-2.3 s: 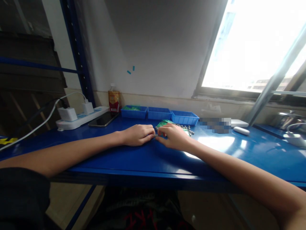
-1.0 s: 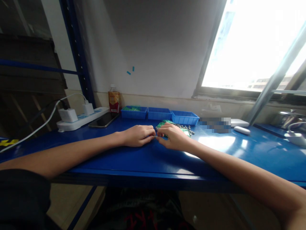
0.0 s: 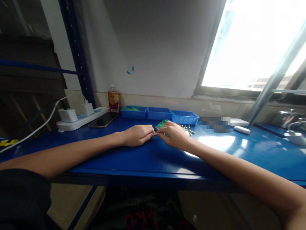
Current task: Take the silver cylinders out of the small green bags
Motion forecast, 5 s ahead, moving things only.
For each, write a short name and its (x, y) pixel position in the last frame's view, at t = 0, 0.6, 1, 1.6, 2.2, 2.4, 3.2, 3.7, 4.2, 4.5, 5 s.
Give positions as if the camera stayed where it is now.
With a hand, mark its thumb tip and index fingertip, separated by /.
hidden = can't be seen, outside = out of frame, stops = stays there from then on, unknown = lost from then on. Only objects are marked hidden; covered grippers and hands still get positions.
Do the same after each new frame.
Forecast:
right hand: (157, 135)/(158, 138) (157, 134)/(159, 139) (156, 134)/(158, 139) (156, 137)/(156, 134) (157, 132)/(162, 139) (157, 133)/(162, 139) (156, 133)/(159, 139) (157, 142)/(164, 144) (157, 143)/(162, 146) (159, 141)/(162, 145) (157, 136)/(163, 140)

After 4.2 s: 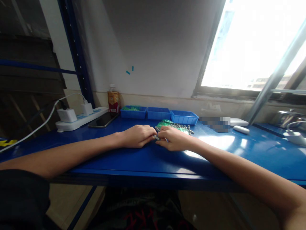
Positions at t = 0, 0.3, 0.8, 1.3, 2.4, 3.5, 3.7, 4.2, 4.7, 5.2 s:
left hand: (154, 139)/(156, 139) (154, 138)/(155, 139) (154, 136)/(154, 135) (153, 136)/(154, 135) (153, 135)/(154, 134) (154, 133)/(153, 137) (155, 131)/(152, 138) (155, 135)/(155, 135) stops
right hand: (156, 143)/(162, 145) (159, 141)/(162, 145) (156, 136)/(162, 140) (158, 135)/(162, 142) (156, 135)/(157, 140) (164, 136)/(166, 140) (160, 136)/(156, 131) (158, 134)/(163, 140) (156, 134)/(161, 137) (156, 135)/(157, 134)

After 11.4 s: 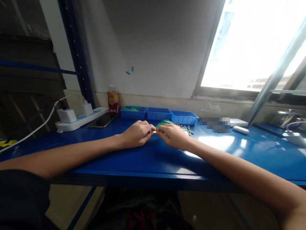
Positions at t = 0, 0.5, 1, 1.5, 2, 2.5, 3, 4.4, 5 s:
right hand: (156, 133)/(158, 135) (156, 134)/(160, 137) (156, 135)/(155, 130) (156, 132)/(160, 136) (156, 133)/(157, 133) (156, 136)/(156, 131) (157, 133)/(158, 135) (157, 131)/(160, 137) (156, 134)/(156, 132)

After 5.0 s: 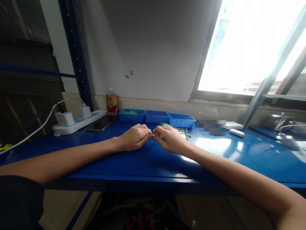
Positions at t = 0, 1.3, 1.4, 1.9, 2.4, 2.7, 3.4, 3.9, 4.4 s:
left hand: (151, 136)/(150, 139) (152, 140)/(153, 139) stops

